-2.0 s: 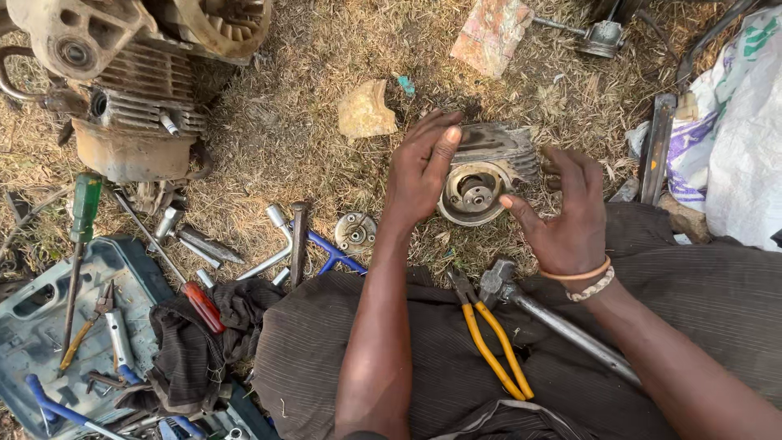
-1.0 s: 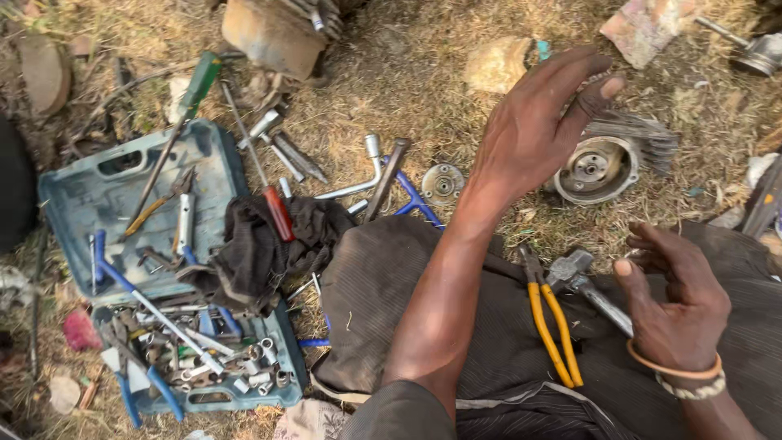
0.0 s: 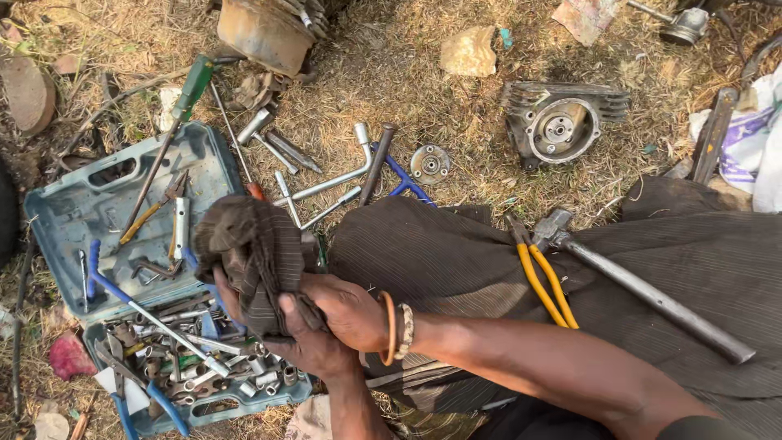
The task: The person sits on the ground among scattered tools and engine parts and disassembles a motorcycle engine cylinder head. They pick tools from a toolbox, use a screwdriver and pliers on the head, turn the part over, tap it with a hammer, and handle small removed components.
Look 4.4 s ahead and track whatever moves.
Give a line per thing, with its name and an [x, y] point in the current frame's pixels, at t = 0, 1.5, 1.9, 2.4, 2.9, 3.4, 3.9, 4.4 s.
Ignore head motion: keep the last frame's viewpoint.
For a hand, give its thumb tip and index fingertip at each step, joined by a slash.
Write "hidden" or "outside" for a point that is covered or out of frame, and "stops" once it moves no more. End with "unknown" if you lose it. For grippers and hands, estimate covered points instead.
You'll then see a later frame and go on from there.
yellow-handled pliers: [539, 269] [625, 223] [624, 195] [620, 193] [604, 191] [603, 198] [571, 234] [549, 228]
dark striped rag: [254, 263] [317, 152] stops
left hand: [292, 297]/[246, 277] [549, 105]/[547, 84] [550, 113]/[547, 95] [554, 123]/[543, 112] [548, 126]/[543, 118] [541, 131]/[545, 109] [535, 135]/[541, 108] [536, 142]/[545, 113]
right hand: [298, 304]/[275, 287] [614, 213]/[612, 213] [618, 193]/[629, 169] [607, 188]/[624, 171] [599, 177]/[605, 171] [590, 191]/[610, 211] [578, 201]/[542, 215] [575, 202]/[529, 203]

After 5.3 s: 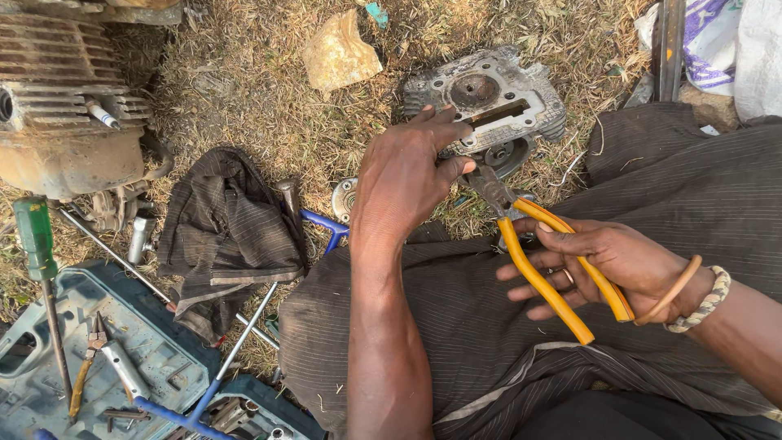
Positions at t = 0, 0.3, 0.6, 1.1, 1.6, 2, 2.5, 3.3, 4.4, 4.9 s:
finned metal cylinder head: [489, 110] [487, 109] [486, 110] [485, 108] [484, 110] [489, 114] [505, 100] [468, 95] [456, 99] [455, 98]
yellow-handled pliers: [535, 248] [534, 246] [535, 249] [534, 252] [548, 244] [558, 240] [608, 250] [550, 250] [534, 197] [536, 201]
left hand: [472, 169]/[468, 128] [471, 168]/[467, 130] [471, 165]/[467, 131] [471, 168]/[467, 134] [475, 167]/[470, 133] [485, 143]/[479, 105] [516, 135]/[454, 50] [488, 105]/[472, 37] [445, 84]/[428, 34] [442, 82]/[429, 35]
right hand: [548, 227]/[517, 234] [545, 225]/[506, 226] [532, 217]/[506, 232] [528, 224]/[496, 237] [526, 230]/[521, 227] [538, 241]/[533, 221] [608, 244]/[573, 211] [552, 242]/[529, 217] [519, 179]/[487, 171] [514, 172]/[482, 197]

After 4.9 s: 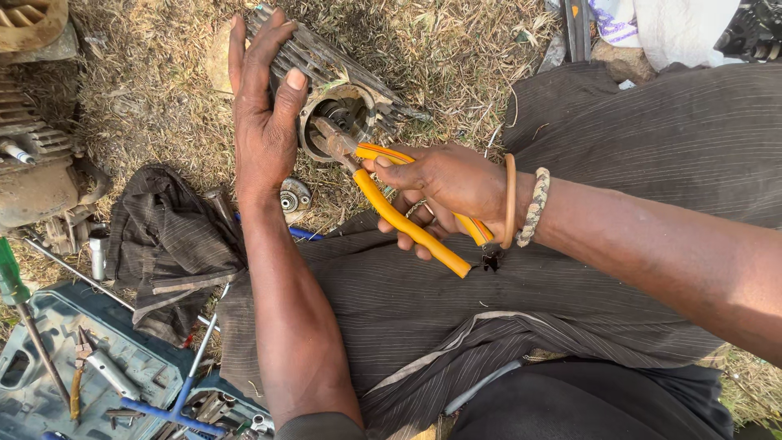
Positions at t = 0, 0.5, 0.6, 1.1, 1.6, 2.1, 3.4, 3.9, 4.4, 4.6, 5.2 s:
finned metal cylinder head: [330, 92] [332, 96] [331, 97] [333, 92] [332, 93] [332, 87] [321, 76] [326, 86] [321, 88] [324, 80] [322, 1]
yellow-handled pliers: [393, 187] [398, 192] [400, 194] [452, 235] [456, 211] [428, 179] [440, 234] stops
short steel pin: hidden hidden hidden hidden hidden hidden [334, 132] [515, 83] hidden hidden hidden
left hand: [305, 80]/[292, 34] [309, 86]/[293, 35] [309, 85]/[293, 34] [310, 79]/[291, 29] [319, 84]/[299, 33] [321, 80]/[300, 31] [325, 75]/[303, 25] [322, 73]/[298, 25] [321, 70]/[256, 14] [323, 76]/[243, 45] [265, 69]/[260, 18]
right hand: [376, 160]/[365, 187] [387, 164]/[374, 196] [389, 167]/[372, 197] [442, 222]/[423, 235] [446, 205]/[441, 176] [403, 181]/[399, 149] [329, 142]/[361, 149] [529, 109]/[534, 128] [628, 55]/[612, 50] [444, 42]/[433, 72] [371, 71]/outside

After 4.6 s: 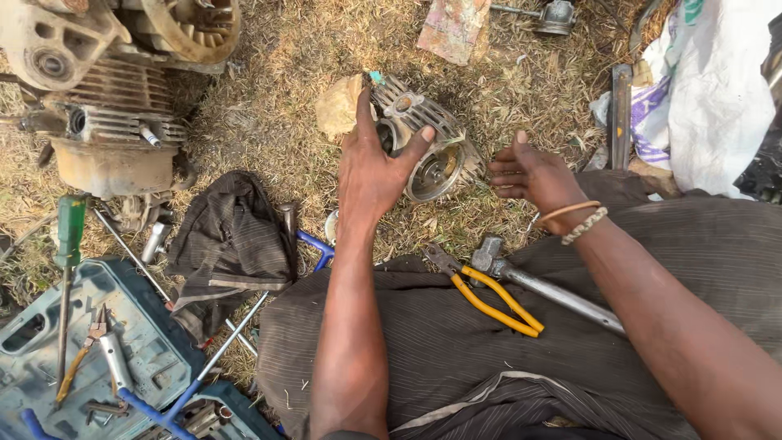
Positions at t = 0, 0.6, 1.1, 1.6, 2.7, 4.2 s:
finned metal cylinder head: [423, 141] [433, 86] [421, 64] [443, 100] [422, 181] [460, 187]
left hand: [429, 137]/[362, 100] [397, 123]/[388, 85] [410, 117]/[387, 62] [422, 122]/[409, 103] [378, 149]/[387, 148] [449, 148]/[427, 127]
right hand: [520, 134]/[499, 154] [466, 142]/[510, 87] [457, 128]/[506, 72] [468, 163]/[506, 125] [676, 84]/[690, 72] [458, 248]/[488, 182]

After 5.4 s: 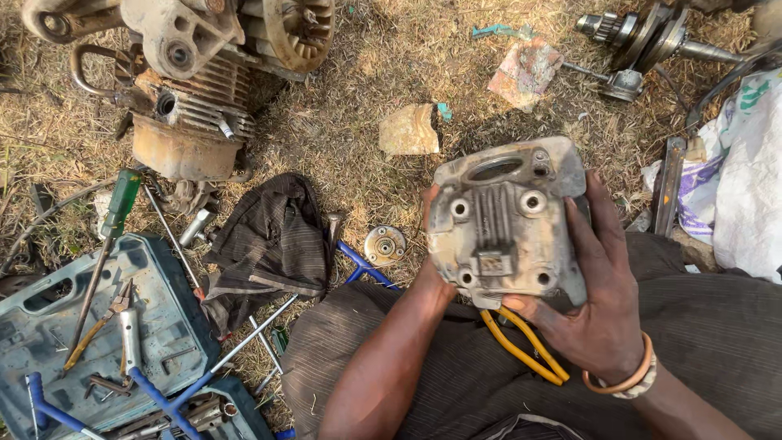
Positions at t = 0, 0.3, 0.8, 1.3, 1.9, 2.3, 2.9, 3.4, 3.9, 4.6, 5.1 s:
finned metal cylinder head: [507, 225] [497, 223] [539, 193] [475, 138] [466, 146] stops
dark striped rag: [269, 244] [269, 244] [269, 244] [269, 244] [229, 263] [500, 256] [561, 267] [365, 249] [424, 257] [237, 247] [237, 247]
left hand: [439, 183]/[483, 172] [442, 185]/[487, 176] [448, 175]/[485, 167] [464, 152]/[452, 140] [236, 309]/[225, 310] [506, 314]/[429, 269] outside/[547, 375] [308, 279]/[300, 259] [385, 312]/[346, 301] [315, 429]/[329, 391] outside
right hand: [500, 297]/[570, 191] [472, 294]/[537, 236] [556, 242]/[572, 177] [502, 227]/[512, 164] [623, 287]/[519, 245] [498, 306]/[476, 270] [593, 330]/[533, 271] [541, 369]/[422, 343] [529, 349]/[501, 374] [594, 308]/[564, 291] [599, 286]/[578, 273]

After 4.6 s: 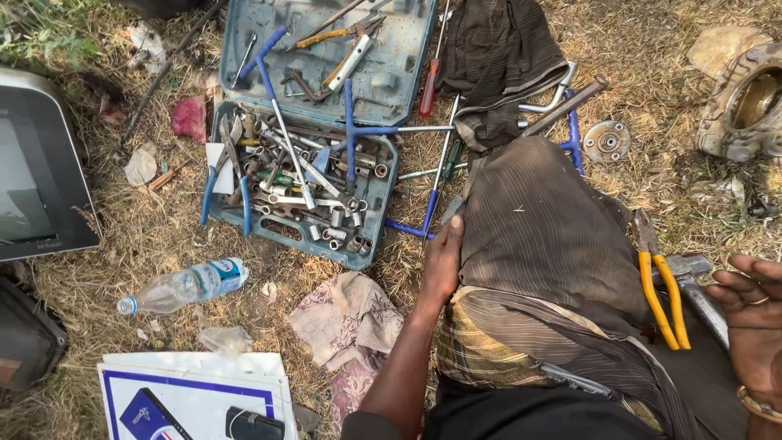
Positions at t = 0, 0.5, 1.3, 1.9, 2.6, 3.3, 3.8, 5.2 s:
finned metal cylinder head: [748, 104] [748, 104] [748, 104] [748, 104] [748, 104] [748, 104] [775, 128] outside
silver tubular socket wrench: [349, 62] [349, 62] [363, 50] outside outside outside outside outside
small dark rocker arms: [762, 205] [762, 205] [762, 205] [762, 205] [741, 207] hidden hidden hidden
left hand: [456, 222]/[463, 215] [390, 225]/[389, 225] [378, 65]/[360, 52] outside [728, 204]/[727, 203] outside [762, 119]/outside outside
right hand: outside/[759, 280] outside/[769, 283] [773, 346]/[740, 326] outside outside outside outside outside

